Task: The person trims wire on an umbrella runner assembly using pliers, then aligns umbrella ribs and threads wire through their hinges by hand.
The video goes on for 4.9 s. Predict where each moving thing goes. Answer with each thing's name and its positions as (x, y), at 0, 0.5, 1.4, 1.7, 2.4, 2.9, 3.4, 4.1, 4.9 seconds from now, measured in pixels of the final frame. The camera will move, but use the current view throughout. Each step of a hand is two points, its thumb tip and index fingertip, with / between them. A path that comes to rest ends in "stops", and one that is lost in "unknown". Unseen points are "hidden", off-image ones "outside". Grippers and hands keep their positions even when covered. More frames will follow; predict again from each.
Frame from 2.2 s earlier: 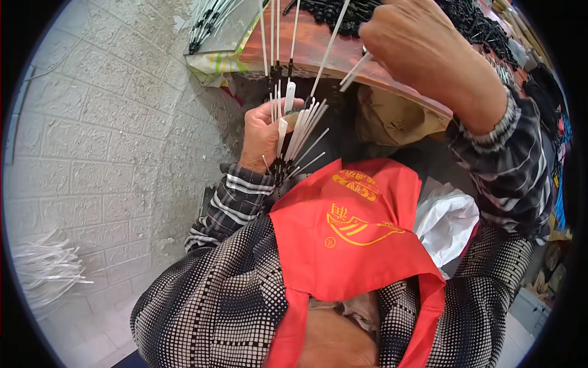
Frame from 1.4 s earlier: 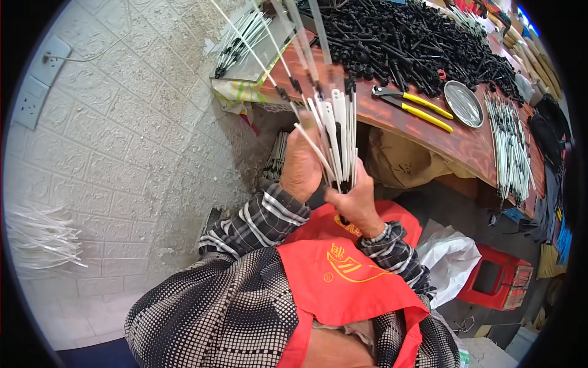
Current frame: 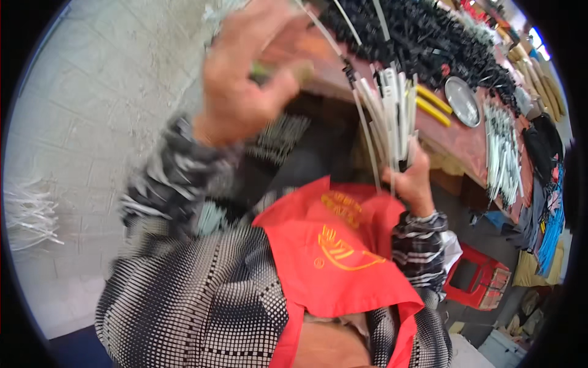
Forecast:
bundle of white umbrella ribs with black joints: (390, 115) (409, 124) (358, 147) (380, 129) (244, 102) outside (227, 0) hidden hidden
left hand: (300, 63)/(295, 12) (337, 69)/(307, 83) (287, 53)/(312, 39) (314, 89)/(329, 90) (269, 129)/(282, 101) outside (258, 12)/outside (199, 14)/(191, 17) (193, 28)/(186, 28)
right hand: (385, 168)/(392, 139) (380, 182)/(383, 162) (378, 221)/(374, 193) (377, 219)/(370, 204) (287, 167)/(288, 109) (352, 188)/(353, 177) (353, 209)/(354, 200) (352, 219)/(352, 210) (352, 220)/(352, 213)

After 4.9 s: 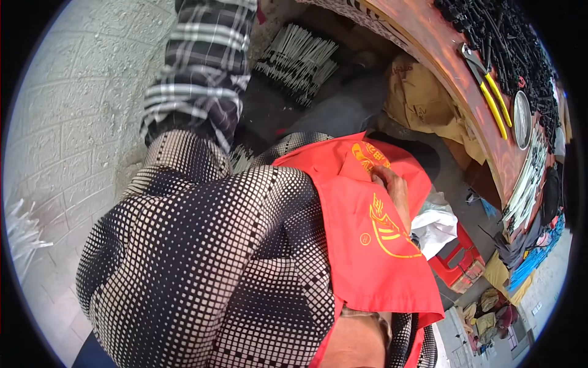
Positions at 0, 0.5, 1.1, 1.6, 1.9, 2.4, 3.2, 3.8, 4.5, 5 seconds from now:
bunch of white hinged umbrella ribs: hidden hidden hidden hidden hidden hidden hidden hidden (558, 207) (512, 150)
left hand: outside (237, 108)/(221, 106) (255, 113)/(238, 107) (262, 109)/(245, 102) (269, 89)/(263, 80) (417, 163)/(427, 144) (410, 150)/(423, 152) (385, 118)/(390, 118) (440, 113)/(444, 112) (525, 123)/(527, 133)
right hand: (377, 179)/(377, 170) (373, 177)/(373, 170) (373, 176)/(374, 169) (378, 176)/(378, 170) (409, 170)/(407, 162) (428, 129)/(427, 109) (414, 128)/(412, 115) (529, 185)/(528, 187) (552, 213)/(552, 213) (502, 166)/(509, 158)

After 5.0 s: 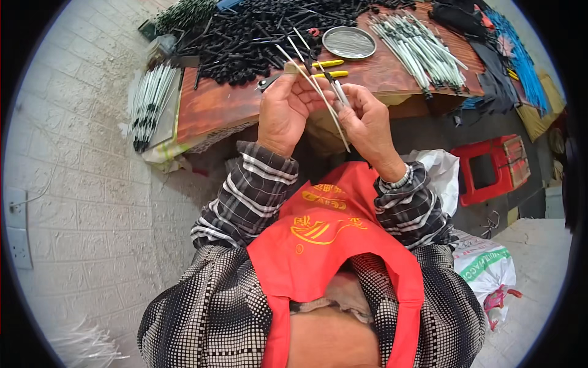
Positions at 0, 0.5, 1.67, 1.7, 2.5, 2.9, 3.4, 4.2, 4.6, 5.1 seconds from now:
bunch of white hinged umbrella ribs: (322, 87) (305, 77) (259, 72) (257, 73) (278, 66) (282, 67) (287, 73) (292, 68) (275, 48) (276, 61)
white hinged umbrella rib: hidden hidden hidden hidden hidden (446, 18) (490, 54) (324, 67) hidden hidden
left hand: (292, 69)/(309, 67) (279, 61)/(290, 45) (211, 64)/(223, 37) (209, 62)/(221, 36) (245, 47)/(258, 24) (263, 36)/(279, 23) (263, 37)/(279, 27) (290, 33)/(292, 32) (233, 41)/(255, 27) (247, 42)/(274, 27)
right hand: (338, 102)/(338, 89) (319, 124)/(318, 108) (412, 48)/(415, 49) (412, 47)/(416, 49) (407, 52)/(414, 52) (451, 20)/(450, 22) (489, 40)/(482, 48) (328, 84)/(323, 90) (405, 51)/(407, 51) (428, 39)/(429, 42)

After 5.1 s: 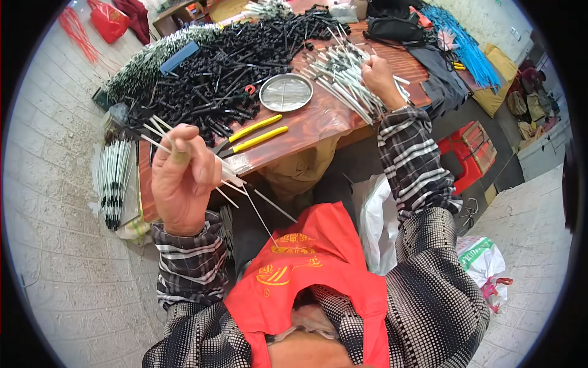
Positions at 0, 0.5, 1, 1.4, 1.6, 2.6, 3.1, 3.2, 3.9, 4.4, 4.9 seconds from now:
bunch of white hinged umbrella ribs: (200, 158) (231, 147) (216, 145) (189, 130) (183, 132) (213, 154) (240, 150) (246, 151) (215, 132) (200, 177) (224, 155)
white hinged umbrella rib: (356, 53) (301, 80) (245, 130) (257, 86) (238, 67) hidden hidden hidden hidden hidden hidden
white hinged umbrella rib: hidden hidden hidden hidden hidden (362, 69) (267, 137) (270, 137) (249, 88) hidden hidden
left hand: (171, 145)/(191, 125) (240, 105)/(248, 98) (214, 105)/(215, 91) (136, 69)/(162, 43) (124, 83)/(149, 50) (189, 109)/(208, 101) (230, 122)/(242, 99) (235, 137)/(247, 101) (165, 99)/(200, 46) (146, 200)/(174, 161) (189, 129)/(213, 108)
right hand: (360, 64)/(362, 66) (331, 99)/(328, 96) (261, 157)/(260, 156) (302, 168)/(302, 162) (308, 113)/(309, 108) (369, 76)/(366, 79) (270, 138)/(266, 139) (270, 139)/(267, 142) (294, 119)/(295, 115) (349, 71)/(351, 67) (356, 58)/(358, 55)

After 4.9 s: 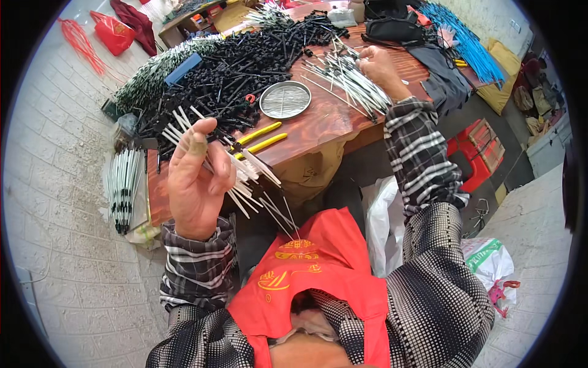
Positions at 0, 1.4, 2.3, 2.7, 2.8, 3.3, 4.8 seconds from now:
bunch of white hinged umbrella ribs: (221, 161) (216, 165) (223, 152) (240, 151) (237, 147) (223, 169) (225, 165)
white hinged umbrella rib: hidden hidden (390, 27) (265, 123) (257, 123) hidden hidden
left hand: (188, 138)/(210, 117) (192, 168)/(207, 141) (201, 123)/(214, 108) (229, 122)/(234, 106) (229, 123)/(235, 108) (209, 183)/(213, 160) (214, 176)/(221, 154)
right hand: (356, 62)/(358, 59) (337, 79)/(340, 76) (393, 40)/(384, 27) (277, 137)/(271, 128) (270, 137)/(260, 134) (356, 69)/(357, 68) (357, 75)/(360, 69)

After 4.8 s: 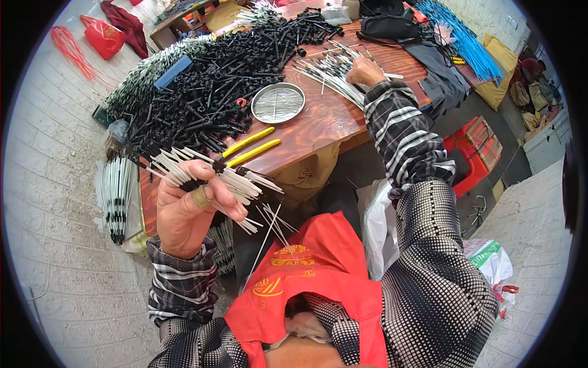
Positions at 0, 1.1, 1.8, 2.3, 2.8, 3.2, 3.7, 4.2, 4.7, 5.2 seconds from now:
bunch of white hinged umbrella ribs: (213, 179) (202, 186) (182, 184) (171, 183) (215, 190) (196, 178) (239, 203) (234, 179) (237, 184) (233, 181)
white hinged umbrella rib: hidden (316, 117) (211, 159) (260, 116) hidden hidden hidden hidden hidden hidden
left hand: (202, 191)/(209, 168) (189, 159)/(194, 141) (145, 148)/(152, 135) (117, 121)/(134, 69) (142, 165)/(160, 89) (176, 265)/(168, 209) (233, 200)/(235, 184) (243, 173)/(247, 160) (248, 182)/(251, 170) (245, 177)/(248, 167)
right hand: (354, 75)/(358, 68) (310, 113)/(307, 122) (234, 175)/(233, 174) (292, 137)/(286, 131) (255, 225)/(242, 200) (266, 203)/(262, 204) (288, 240)/(285, 232) (284, 96)/(292, 90) (290, 95)/(291, 94) (281, 95)/(282, 94)

